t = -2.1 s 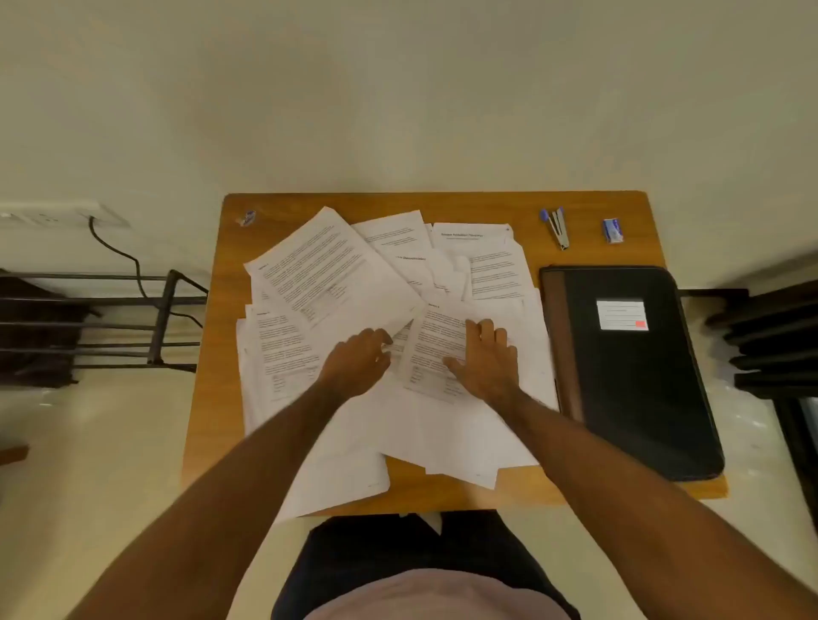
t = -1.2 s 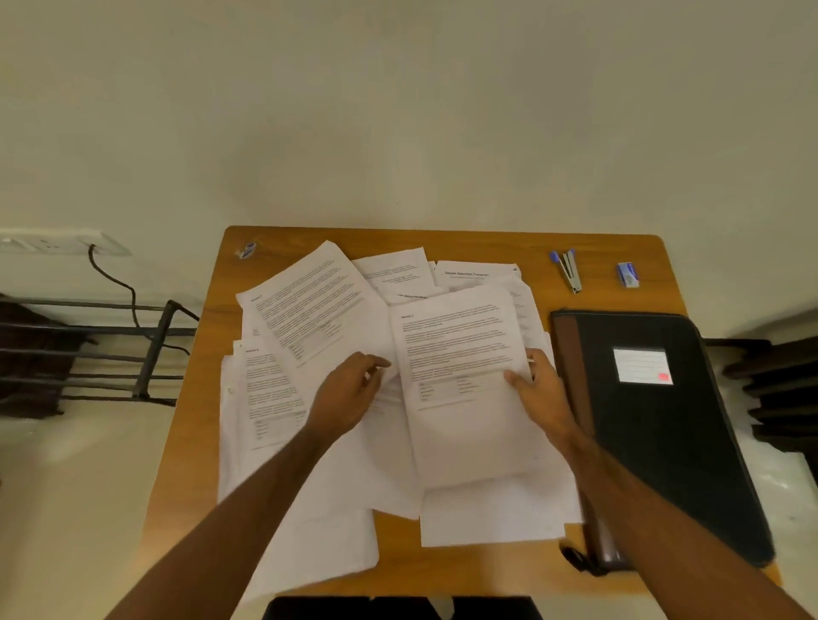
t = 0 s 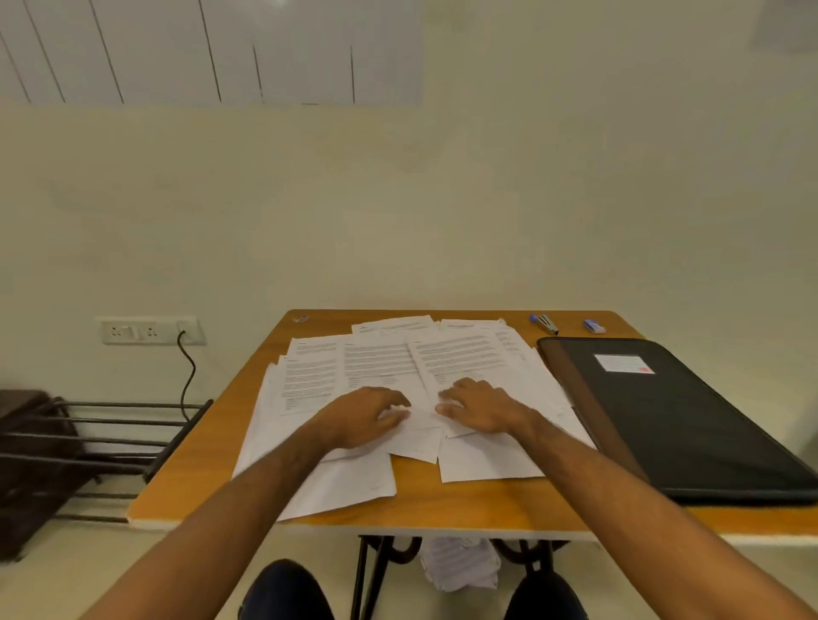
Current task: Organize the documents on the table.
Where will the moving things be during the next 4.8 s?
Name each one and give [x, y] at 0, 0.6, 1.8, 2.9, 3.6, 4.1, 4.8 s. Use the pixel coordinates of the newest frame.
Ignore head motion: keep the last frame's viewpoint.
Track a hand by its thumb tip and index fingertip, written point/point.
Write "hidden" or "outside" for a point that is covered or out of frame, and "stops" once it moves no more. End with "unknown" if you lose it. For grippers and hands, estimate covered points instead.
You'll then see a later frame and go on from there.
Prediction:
printed sheet with table: [479, 373] [444, 337] stops
printed sheet with table: [381, 373] [351, 344] [340, 288] [393, 351] [361, 321] stops
printed text sheet: hidden hidden hidden [319, 394] [312, 380] [319, 375] [341, 343]
printed text sheet: hidden hidden hidden hidden [335, 328] [332, 310] [357, 280]
left hand: [404, 411]/[407, 405] [345, 370]/[328, 349] [318, 321]/[315, 308] [291, 377]/[270, 361] [295, 370]/[290, 348] [286, 365]/[279, 347] [275, 372]/[253, 346]
right hand: [438, 406]/[442, 391] [397, 390]/[400, 385] [404, 338]/[405, 331] [444, 358]/[458, 337] [349, 387]/[355, 379] [353, 360]/[380, 362] [397, 339]/[399, 326]

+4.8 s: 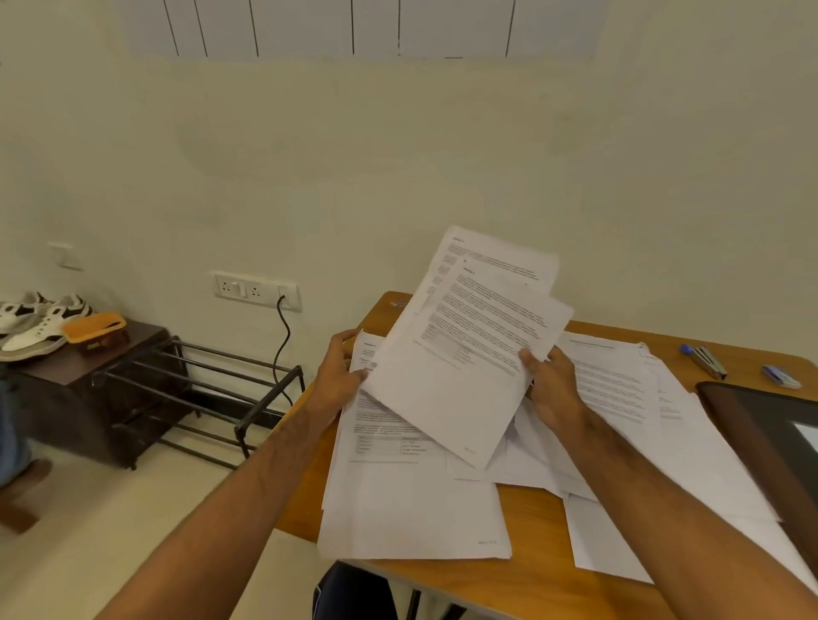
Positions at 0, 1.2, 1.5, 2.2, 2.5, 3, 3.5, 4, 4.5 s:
printed sheet with table: [709, 454] [709, 454] [709, 454] [709, 454] [803, 453] [755, 467] [750, 474] [623, 427] [640, 381]
printed sheet with table: [613, 409] [597, 413] hidden hidden hidden hidden hidden hidden hidden
printed text sheet: [467, 358] [429, 421] [401, 410] stops
printed text sheet: [479, 275] [432, 342] stops
left hand: [377, 368]/[357, 333] [455, 397]/[458, 386] [511, 386]/[509, 373] [556, 384]/[546, 368] [573, 392]/[567, 374] [558, 399]/[558, 392] [561, 406]/[554, 393] [554, 390]/[554, 372] [514, 349]/[510, 345]
right hand: [520, 355]/[522, 337] [541, 377]/[556, 357] [561, 405]/[567, 382] [624, 404]/[626, 394] [669, 406]/[675, 386] [654, 418]/[667, 392] [650, 405]/[667, 392] [579, 407]/[603, 387] [650, 386]/[646, 366]

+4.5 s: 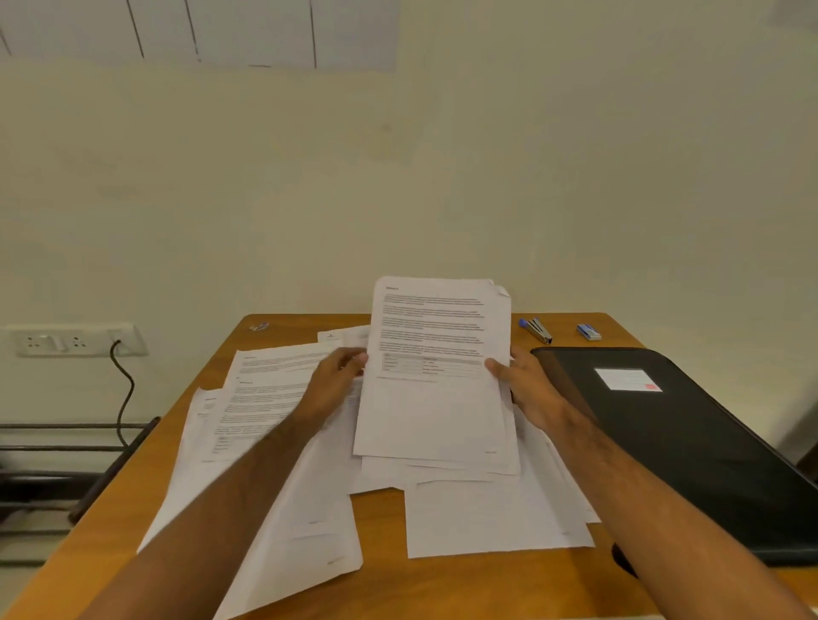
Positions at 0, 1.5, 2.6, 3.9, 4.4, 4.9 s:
printed sheet with bold title: hidden hidden [411, 368] [409, 350] [415, 315] [454, 231]
printed sheet with table: [437, 368] [452, 340] [480, 439] stops
printed text sheet: hidden [370, 374] [265, 445] [283, 439] stops
left hand: [364, 354]/[364, 350] [346, 368]/[336, 346] [273, 389]/[245, 350] [365, 385]/[366, 374] [359, 369]/[359, 346] [390, 215]/[386, 205]
right hand: [485, 363]/[482, 345] [483, 345]/[479, 337] [361, 377]/[373, 354] [418, 333]/[422, 332] [454, 249]/[450, 255] [511, 130]/[502, 141]

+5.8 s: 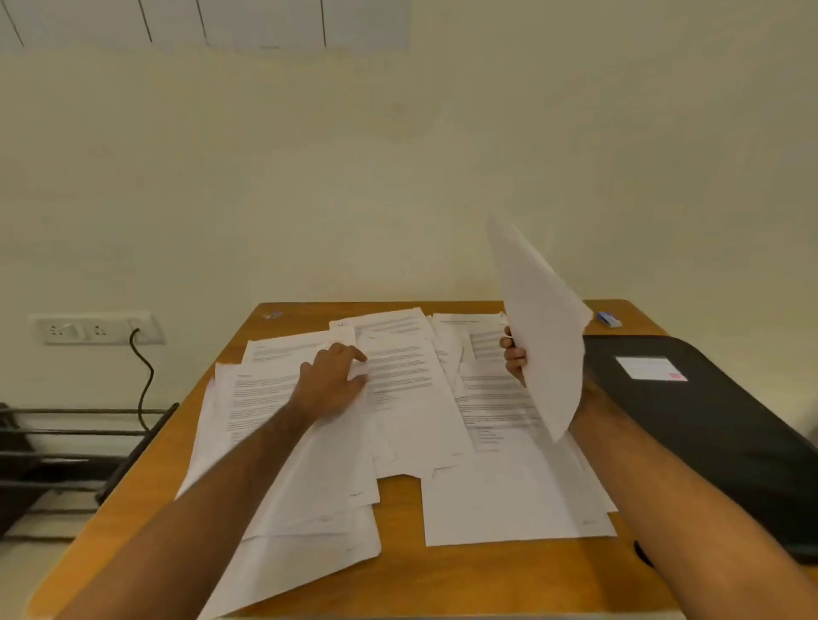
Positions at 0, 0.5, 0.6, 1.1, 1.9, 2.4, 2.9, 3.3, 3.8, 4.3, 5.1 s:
printed sheet with bold title: [543, 330] [405, 337] [386, 365] [371, 383] [390, 392] [390, 388] [409, 377] [469, 337] [483, 348] [504, 337] [489, 338]
printed sheet with table: [505, 447] [505, 447] [505, 447] [507, 442] [547, 383] [565, 386] [550, 439] [498, 443] stops
left hand: [367, 375]/[364, 361] [313, 337]/[340, 340] [320, 342]/[338, 341] [329, 373]/[323, 348] [342, 377]/[338, 353] [346, 370]/[339, 344] [370, 361]/[367, 336] [400, 330]/[414, 338] [447, 416]/[450, 393] [437, 397]/[440, 379] [440, 389]/[406, 354]
right hand: [508, 322]/[481, 327] [434, 341]/[432, 328] [417, 352]/[416, 334] [485, 379]/[513, 356] [554, 323]/[551, 314] [568, 327]/[568, 317] [519, 366]/[548, 320] [500, 348]/[498, 335] [513, 358]/[511, 351] [537, 354]/[531, 349] [524, 341]/[515, 338]

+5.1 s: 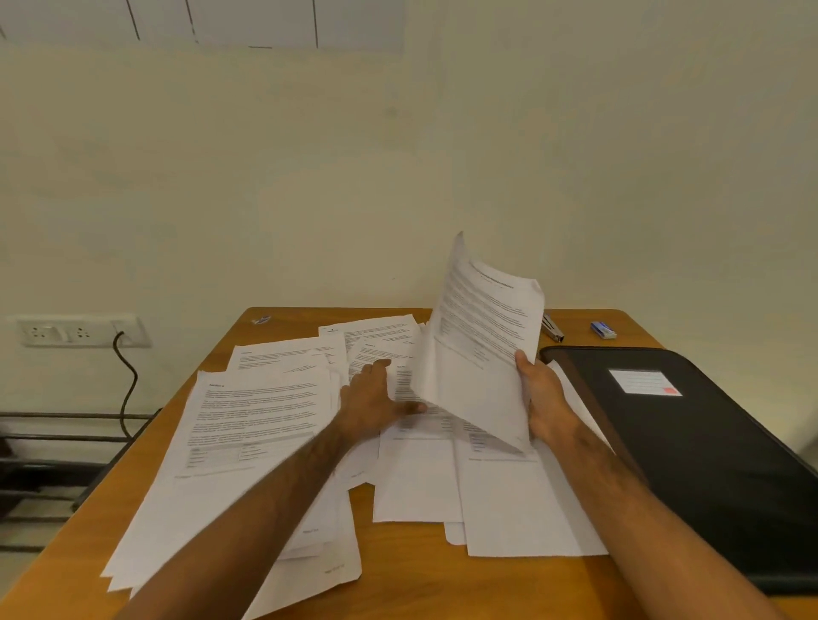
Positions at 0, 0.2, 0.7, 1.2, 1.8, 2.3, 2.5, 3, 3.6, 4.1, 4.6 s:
printed sheet with bold title: [479, 348] [467, 350] [451, 337] [399, 363] [360, 357] [349, 349] [343, 354] [415, 359] [433, 387] [352, 346] [416, 397]
printed text sheet: [236, 454] [236, 454] [236, 454] [236, 454] [218, 464] [192, 438] [205, 415] [370, 459] [428, 495] [428, 495] hidden
printed text sheet: hidden hidden hidden hidden hidden hidden hidden [260, 460] [252, 451] [241, 411] [446, 474]
left hand: [428, 400]/[394, 362] [399, 390]/[391, 371] [398, 383]/[398, 374] [346, 354]/[343, 331] [214, 419]/[182, 392] [182, 382]/[173, 387] [197, 358]/[194, 354] [270, 359]/[277, 363] [217, 418]/[182, 387] [196, 367]/[200, 356] [215, 398]/[207, 380]
right hand: [516, 352]/[507, 348] [512, 352]/[509, 344] [496, 348]/[486, 341] [438, 348]/[437, 338] [386, 358]/[389, 345] [373, 353]/[375, 341] [364, 350]/[358, 343] [442, 357]/[443, 351] [457, 365]/[455, 354] [373, 347]/[370, 338] [433, 369]/[437, 367]

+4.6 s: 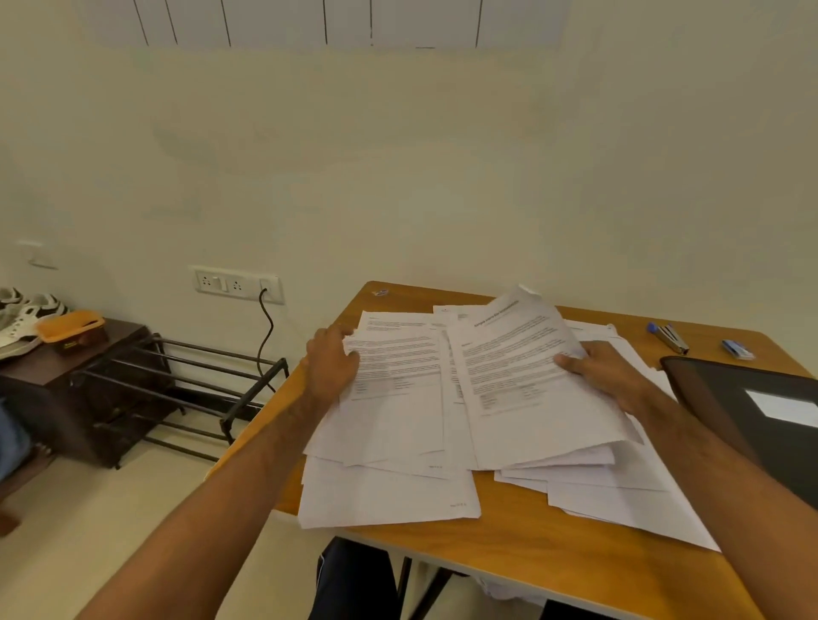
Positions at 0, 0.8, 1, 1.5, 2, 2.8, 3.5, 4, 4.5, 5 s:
printed sheet with bold title: [530, 381] [467, 377] [465, 373] [424, 337] [505, 369] [464, 343] [468, 308] [498, 369] [447, 352] [447, 374]
printed text sheet: [383, 396] [364, 381] [362, 371] [345, 348] [505, 449] stops
printed text sheet: hidden hidden hidden [376, 454] [376, 400] [363, 362] [399, 313] [434, 382] [444, 430] [385, 383]
printed text sheet: [399, 322] [399, 322] [399, 322] [399, 322] [399, 322] hidden hidden [391, 360] [393, 401] hidden
left hand: [357, 350]/[351, 334] [339, 342]/[337, 340] [330, 327]/[333, 327] [336, 300]/[335, 297] [355, 363]/[338, 347] [335, 330]/[333, 318] [333, 314]/[336, 308] [368, 374]/[354, 346] [379, 376]/[380, 363] [333, 360]/[330, 351]
right hand: [553, 357]/[554, 357] [489, 352]/[486, 348] [485, 350]/[483, 346] [453, 328]/[444, 320] [530, 356]/[527, 356] [496, 334]/[489, 324] [490, 314]/[494, 308] [518, 348]/[524, 338] [476, 348]/[478, 335] [470, 360]/[470, 349]

